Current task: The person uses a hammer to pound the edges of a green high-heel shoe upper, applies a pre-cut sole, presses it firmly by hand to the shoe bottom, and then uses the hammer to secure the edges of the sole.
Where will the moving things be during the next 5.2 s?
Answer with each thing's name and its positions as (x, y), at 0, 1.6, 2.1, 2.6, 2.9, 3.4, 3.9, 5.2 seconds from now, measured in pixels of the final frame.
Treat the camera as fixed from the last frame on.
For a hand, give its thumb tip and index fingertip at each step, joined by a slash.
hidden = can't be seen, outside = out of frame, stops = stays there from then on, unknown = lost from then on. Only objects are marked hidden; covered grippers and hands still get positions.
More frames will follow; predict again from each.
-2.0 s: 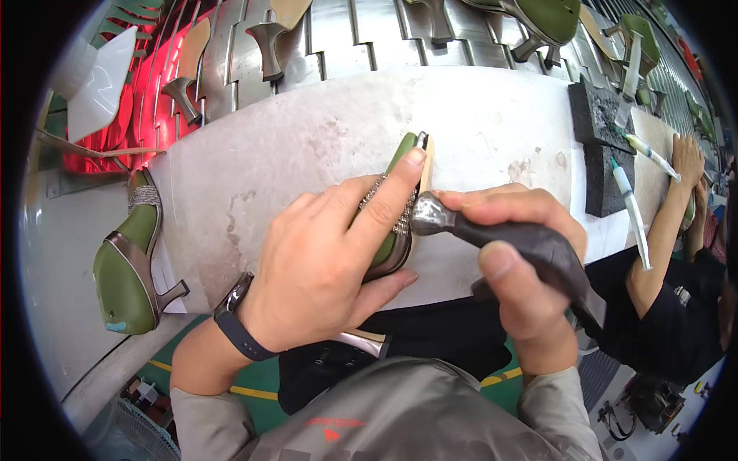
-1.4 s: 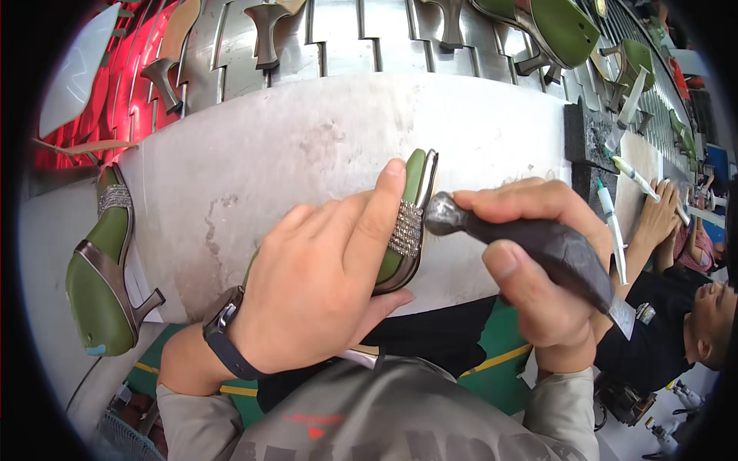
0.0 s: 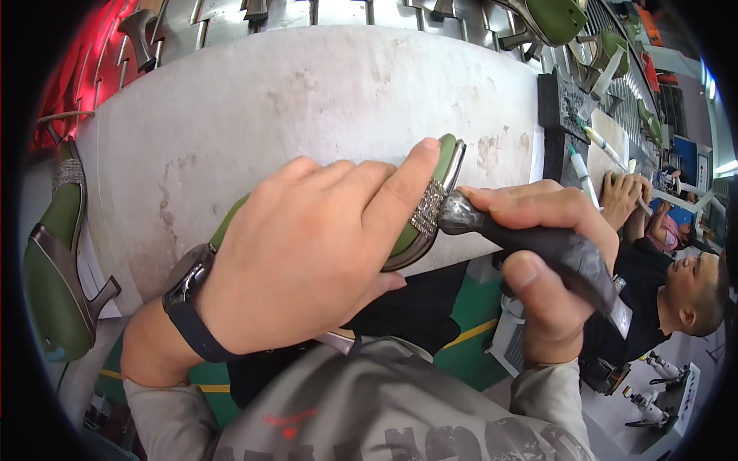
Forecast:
dark metal shoe hammer: (542, 248) (396, 368) (436, 367) (541, 295) (542, 198) (536, 214) (591, 458) (464, 319)
green high-heel shoe with rhinestone strap: (398, 236) (349, 237) (337, 246) (359, 230) (367, 225) (422, 357) (329, 332) (260, 236)
left hand: (376, 276)/(435, 142) (355, 253)/(353, 177) (349, 236)/(345, 171) (395, 241)/(377, 117) (385, 237)/(376, 129) (454, 340)/(614, 245) (459, 322)/(581, 311) (335, 281)/(328, 274)
right hand: (513, 270)/(504, 209) (354, 340)/(373, 312) (374, 344)/(392, 316) (518, 290)/(551, 234) (490, 175)/(480, 151) (523, 187)/(509, 161) outside/(584, 420) (413, 346)/(411, 277)

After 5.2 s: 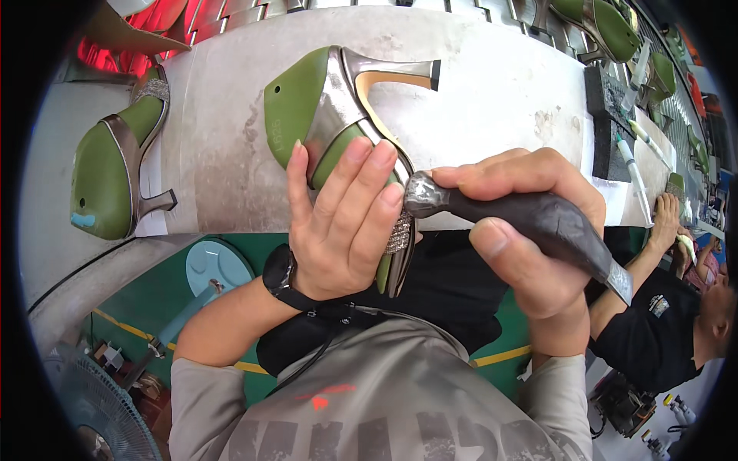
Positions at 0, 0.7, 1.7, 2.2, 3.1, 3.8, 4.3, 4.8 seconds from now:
dark metal shoe hammer: (525, 219) (477, 356) (533, 256) (529, 108) (503, 85) (503, 82) (571, 187) (571, 217)
green high-heel shoe with rhinestone strap: (340, 144) (336, 149) (352, 130) (361, 138) (381, 142) (392, 156) (403, 152) (402, 139)
left hand: (399, 208)/(398, 180) (392, 202)/(401, 176) (406, 223)/(415, 190) (418, 224)/(425, 201) (399, 207)/(390, 52) (387, 206)/(403, 60) (419, 209)/(462, 140) (428, 198)/(461, 110)
right hand: (476, 235)/(476, 183) (419, 332)/(424, 300) (476, 250)/(489, 202) (479, 110)/(462, 108) (523, 7)/(483, 29) (522, 13)/(482, 39) (643, 162)/(589, 135) (565, 162)/(569, 141)

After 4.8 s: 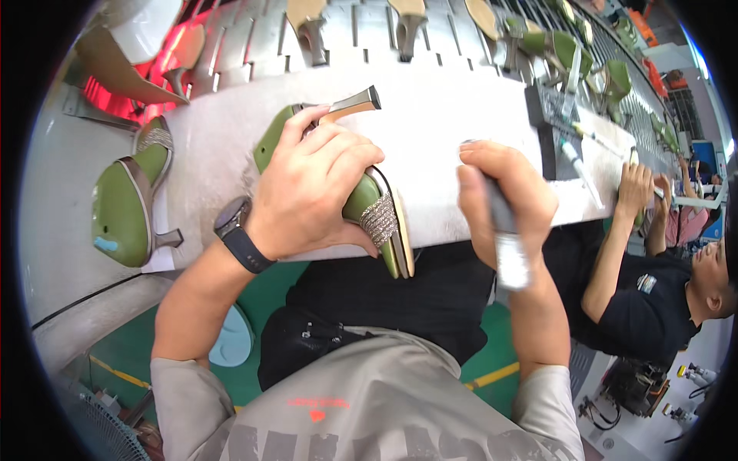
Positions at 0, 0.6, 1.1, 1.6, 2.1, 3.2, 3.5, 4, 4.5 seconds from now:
dark metal shoe hammer: (503, 219) (487, 153) stops
green high-heel shoe with rhinestone strap: (340, 179) outside outside stops
green high-heel shoe with blue mark: (130, 198) (130, 198) (130, 201) (189, 27) (246, 16) stops
green shoe upper on last: hidden (565, 9) (565, 9) (565, 9) (565, 9) outside outside (263, 189) (267, 109)
tan sole with metallic heel: hidden hidden hidden (642, 95) (587, 65) (578, 4) outside (369, 214) (391, 120)
left hand: (370, 224)/(378, 149) (348, 208)/(339, 134) (143, 229)/(113, 215) (195, 34)/(196, 26) (289, 96)/(272, 45) (332, 133)/(313, 96) (321, 126)/(310, 75) (286, 175)/(270, 139) (214, 75)/(257, 56)
right hand: (479, 171)/(476, 153) outside (410, 76)/(427, 55) (479, 118)/(492, 106) (592, 78)/(595, 79) (575, 15)/(590, 13) outside (366, 168)/(332, 183) (461, 79)/(432, 79)

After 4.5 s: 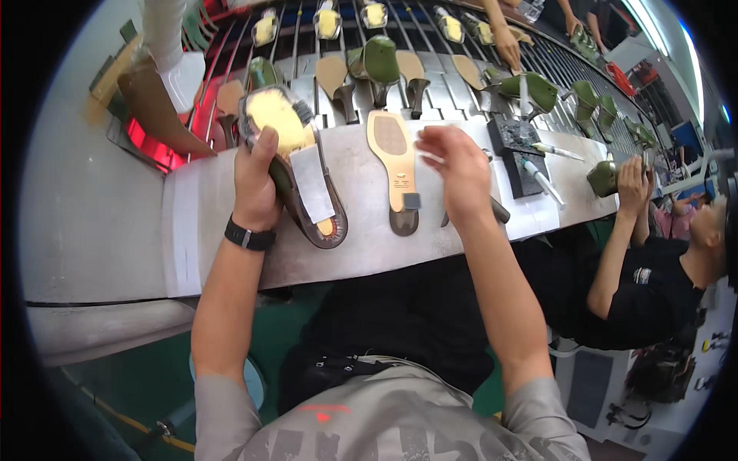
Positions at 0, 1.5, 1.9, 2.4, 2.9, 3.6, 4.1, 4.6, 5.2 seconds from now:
green shoe upper on last: (295, 161) (346, 198) (324, 232) (333, 239) (339, 228) (354, 199) (319, 264) (309, 264) (295, 250)
tan sole with metallic heel: (395, 167) (404, 285) (382, 283) (384, 281) (392, 267) (405, 248) (350, 330) (288, 324) (263, 288)
left hand: (258, 127)/(286, 116) (348, 188)/(351, 127) (350, 287)/(374, 187) (368, 305)/(382, 193) (289, 159)/(397, 161) (347, 224)/(388, 148) (314, 290)/(303, 267) (259, 250)/(244, 235) (195, 209)/(210, 202)
right hand: (445, 128)/(423, 131) (407, 287)/(384, 287) (392, 291)/(369, 304) (394, 292)/(369, 303) (409, 258)/(378, 276) (427, 236)/(388, 260) (343, 343)/(355, 349) (298, 351)/(315, 347) (312, 299)/(331, 297)

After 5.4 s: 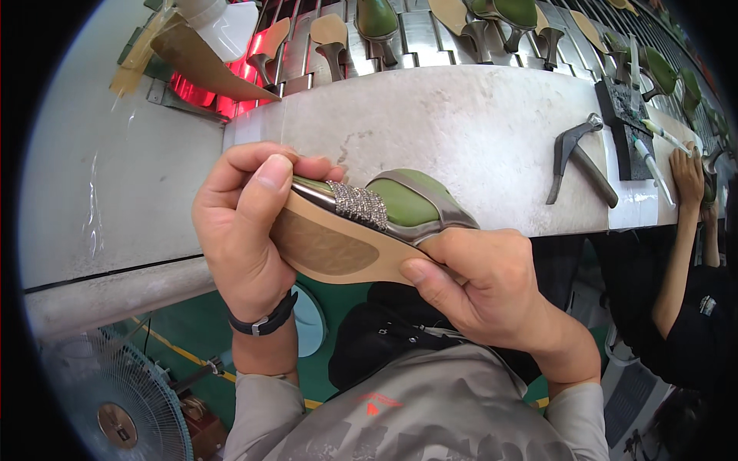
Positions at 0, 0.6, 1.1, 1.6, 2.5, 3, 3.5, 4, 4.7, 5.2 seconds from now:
green shoe upper on last: (394, 205) (505, 170) (423, 186) (411, 170) (400, 183) (416, 197) (440, 206) (440, 206) (453, 207) (463, 209)
tan sole with metallic heel: (352, 248) (520, 206) (457, 207) (435, 191) (421, 205) (442, 207) (472, 199) (468, 196) (484, 194) (491, 195)
left hand: (267, 159)/(284, 148) (365, 74)/(433, 95) (385, 59)/(457, 116) (341, 83)/(453, 120) (388, 91)/(438, 123) (428, 81)/(452, 108) (456, 69)/(476, 106) (449, 80)/(479, 106) (478, 77)/(482, 111) (490, 75)/(477, 114)
right hand: (406, 265)/(432, 266) (619, 148)/(597, 120) (478, 205)/(495, 120) (460, 193)/(450, 149) (436, 167)/(419, 137) (453, 179)/(450, 137) (471, 145)/(492, 134) (455, 169)/(487, 193) (469, 180)/(503, 188) (458, 166)/(493, 176)

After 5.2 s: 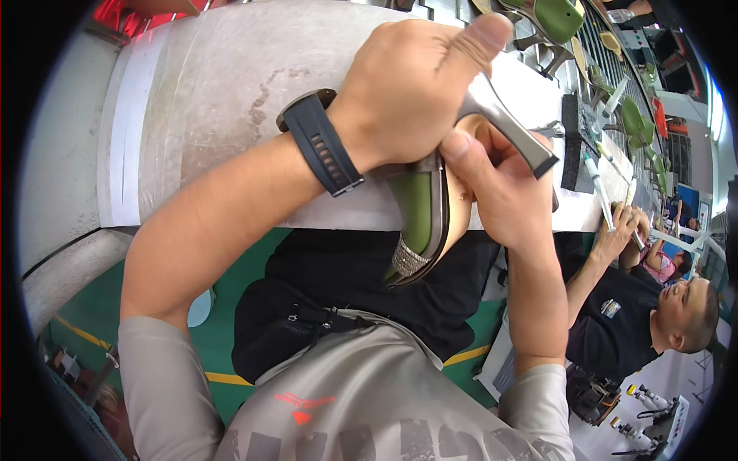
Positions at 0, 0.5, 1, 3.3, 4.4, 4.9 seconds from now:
dark metal shoe hammer: (549, 133) (549, 133) (549, 133) (549, 133) (549, 133) (525, 157)
green shoe upper on last: (419, 194) (423, 190) (396, 124) (419, 124) (441, 112) (454, 122)
tan sole with metallic heel: (459, 184) (463, 181) (426, 129) (418, 173) (439, 161) (476, 141)
left hand: (512, 51)/(460, 83) (515, 24)/(485, 78) (395, 150)/(340, 59) (409, 165)/(417, 133) (419, 147)/(432, 77) (447, 158)/(498, 64)
right hand: (426, 140)/(457, 159) (444, 216)/(461, 173) (435, 156)/(467, 92) (437, 160)/(464, 146) (479, 138)/(497, 81) (530, 158)/(539, 122)

